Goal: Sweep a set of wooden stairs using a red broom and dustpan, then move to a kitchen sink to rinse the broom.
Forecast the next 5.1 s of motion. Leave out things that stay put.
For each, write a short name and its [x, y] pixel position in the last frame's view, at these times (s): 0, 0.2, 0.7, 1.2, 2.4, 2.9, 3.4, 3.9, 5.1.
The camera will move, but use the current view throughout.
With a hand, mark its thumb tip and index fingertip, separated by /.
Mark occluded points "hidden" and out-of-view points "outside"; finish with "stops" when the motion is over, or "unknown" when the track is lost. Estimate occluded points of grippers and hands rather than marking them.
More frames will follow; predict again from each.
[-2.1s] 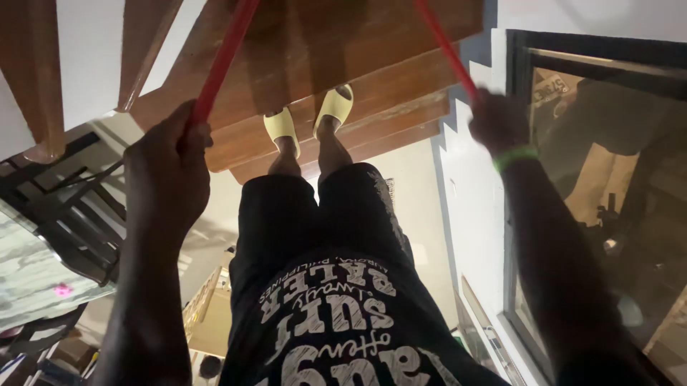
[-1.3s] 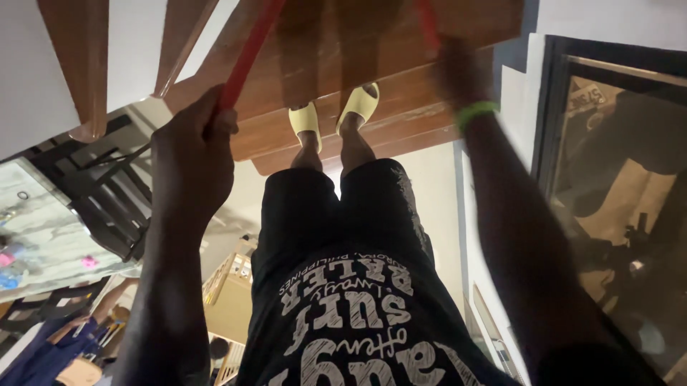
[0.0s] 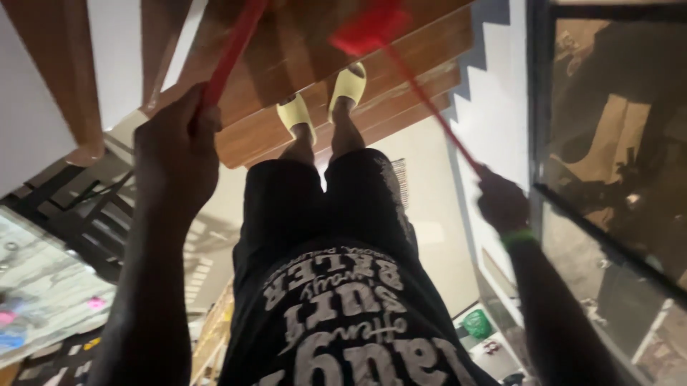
red broom: [424, 99] [489, 139] [455, 134] [464, 126] [470, 133] [471, 130] [482, 152] [499, 134] [509, 116]
red long-handled dustpan: [245, 27] [253, 35] [278, 47] [305, 72] [342, 110] [361, 120] [406, 126] [418, 149] [427, 138]
left hand: [214, 107]/[213, 86] [219, 105]/[222, 89] [226, 126]/[227, 107] [273, 137]/[271, 119] [311, 187]/[304, 175] [315, 191]/[309, 179] [320, 226]/[315, 214] [358, 221]/[356, 212] [393, 201]/[391, 200]
right hand: [484, 187]/[476, 168] [518, 229]/[519, 226] [489, 221]/[486, 215] [504, 180]/[505, 180] [497, 195]/[497, 191] [486, 197]/[484, 190] [489, 213]/[486, 207] [517, 193]/[513, 188] [539, 171]/[538, 174]

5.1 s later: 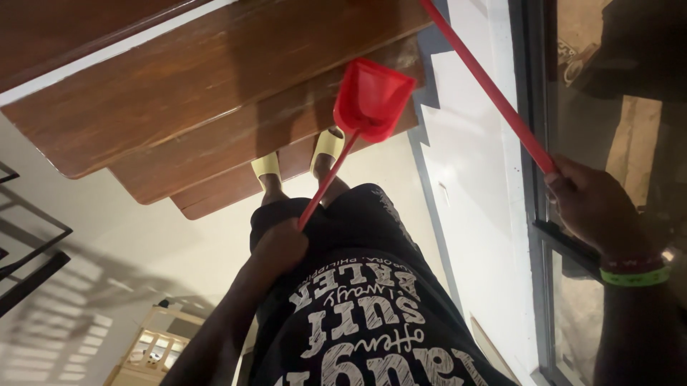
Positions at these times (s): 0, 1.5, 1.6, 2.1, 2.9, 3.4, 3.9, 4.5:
red broom: [481, 75] [484, 62] [476, 59] [457, 76] [481, 112] [464, 58] [471, 123] [412, 60]
red long-handled dustpan: [356, 133] [406, 100] [405, 98] [407, 98] [406, 99] [398, 101] [388, 107] [342, 119]
left hand: [300, 234]/[300, 233] [433, 183]/[436, 195] [435, 184]/[438, 194] [442, 175]/[446, 187] [449, 175]/[452, 181] [432, 177]/[436, 191] [411, 181]/[413, 191] [383, 197]/[383, 207]
right hand: [544, 176]/[543, 185] [541, 153]/[534, 144] [530, 148]/[527, 140] [504, 168]/[508, 156] [575, 230]/[572, 236] [514, 131]/[512, 125] [567, 228]/[567, 217] [475, 144]/[477, 119]

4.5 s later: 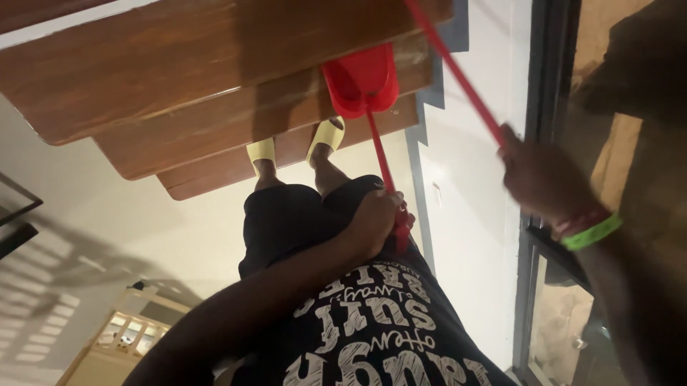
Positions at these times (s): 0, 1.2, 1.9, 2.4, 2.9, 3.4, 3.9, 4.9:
red broom: [451, 62] [394, 117] [343, 89] [347, 105] [312, 154] [272, 102] [280, 107] [286, 81]
red long-handled dustpan: [369, 114] [332, 129] [293, 142] [285, 142] [250, 151] [238, 155] [236, 157] [244, 163]
left hand: [402, 195]/[402, 205] [355, 202]/[359, 215] [331, 202]/[330, 211] [323, 199]/[326, 210] [293, 207]/[291, 217] [283, 212]/[280, 220] [283, 214]/[282, 221] [269, 218]/[275, 228]
right hand: [505, 152]/[507, 128] [465, 227]/[464, 194] [401, 198]/[410, 166] [413, 214]/[426, 187] [379, 260]/[380, 225] [337, 211]/[344, 179] [303, 159]/[315, 121] [287, 97]/[286, 81]

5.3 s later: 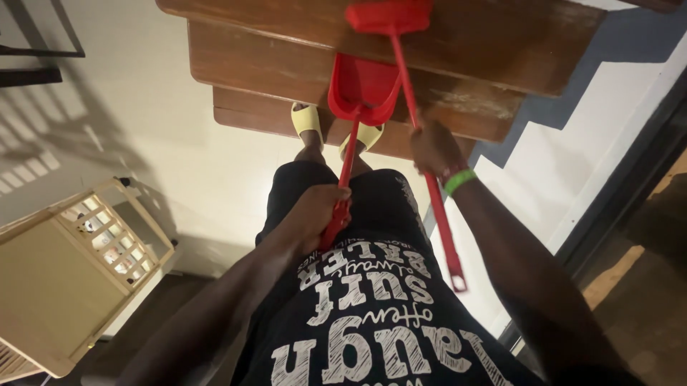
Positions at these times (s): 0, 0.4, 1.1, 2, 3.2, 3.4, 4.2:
red broom: [411, 105] [423, 113] [361, 114] [331, 107] [266, 43] [268, 87] [222, 59]
red long-handled dustpan: [356, 120] [340, 115] [284, 103] [253, 93] [181, 84] [178, 88] [153, 94]
left hand: [348, 190]/[349, 203] [325, 190]/[327, 204] [283, 185]/[287, 200] [251, 177]/[255, 193] [204, 176]/[211, 193] [200, 177]/[209, 194] [187, 179]/[198, 198]
right hand: [415, 126]/[413, 119] [435, 158]/[431, 143] [370, 141]/[365, 129] [344, 139]/[339, 126] [273, 74]/[279, 66] [285, 110]/[290, 101] [242, 86]/[241, 68]

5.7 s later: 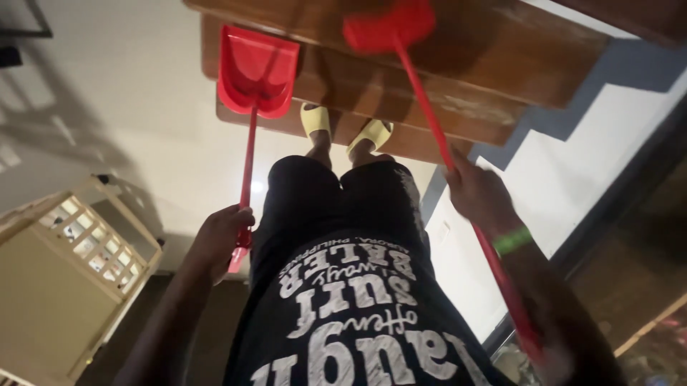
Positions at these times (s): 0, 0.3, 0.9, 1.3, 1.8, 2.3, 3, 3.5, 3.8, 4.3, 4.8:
red broom: [432, 118] [457, 99] [470, 127] [544, 109] [547, 209] [552, 182] [473, 231] [428, 226] [412, 222] [318, 155] [278, 103]
red long-handled dustpan: [254, 114] [274, 113] [317, 122] [336, 129] [371, 118] [362, 128] [340, 130] [286, 163] [260, 186] [244, 201] [245, 200]
left hand: [248, 212]/[252, 225] [256, 218]/[260, 228] [292, 222]/[297, 224] [313, 227]/[314, 233] [341, 214]/[342, 223] [332, 225]/[334, 227] [299, 226]/[301, 233] [235, 250]/[244, 250] [219, 272]/[224, 279] [233, 279]/[235, 288] [240, 282]/[245, 287]
right hand: [447, 170]/[447, 142] [462, 151]/[466, 125] [492, 177]/[495, 155] [557, 153]/[555, 143] [554, 254]/[559, 249] [548, 212]/[541, 216] [471, 249]/[463, 248] [419, 256]/[418, 244] [408, 250]/[408, 242] [346, 188]/[345, 177] [296, 116]/[296, 110]

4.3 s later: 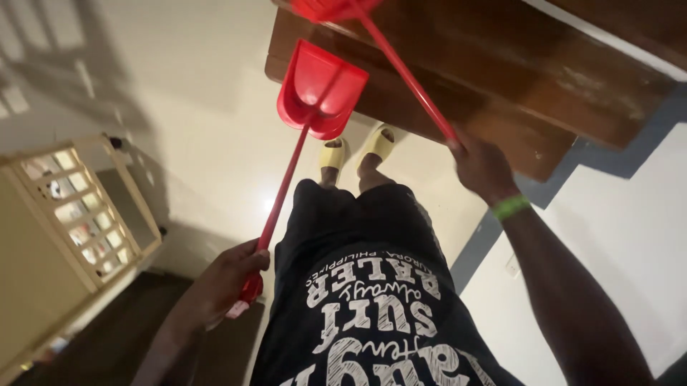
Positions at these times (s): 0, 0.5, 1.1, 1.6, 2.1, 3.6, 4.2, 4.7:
red broom: [416, 88] [366, 17] [462, 51] [546, 91] [652, 139] [428, 36] [563, 116] [644, 160]
red long-handled dustpan: [306, 129] [302, 137] [298, 115] [369, 132] [436, 140] [320, 148] [399, 133] [456, 144]
left hand: [267, 251]/[267, 267] [275, 259]/[281, 272] [264, 232]/[270, 244] [342, 244]/[344, 256] [394, 244]/[395, 258] [309, 260]/[317, 273] [366, 245]/[369, 257] [409, 242]/[414, 253]
right hand: [451, 142]/[449, 127] [387, 39]/[387, 33] [483, 84]/[486, 70] [572, 126]/[575, 112] [680, 177]/[676, 165] [432, 44]/[429, 30] [593, 143]/[595, 141] [676, 192]/[670, 178]

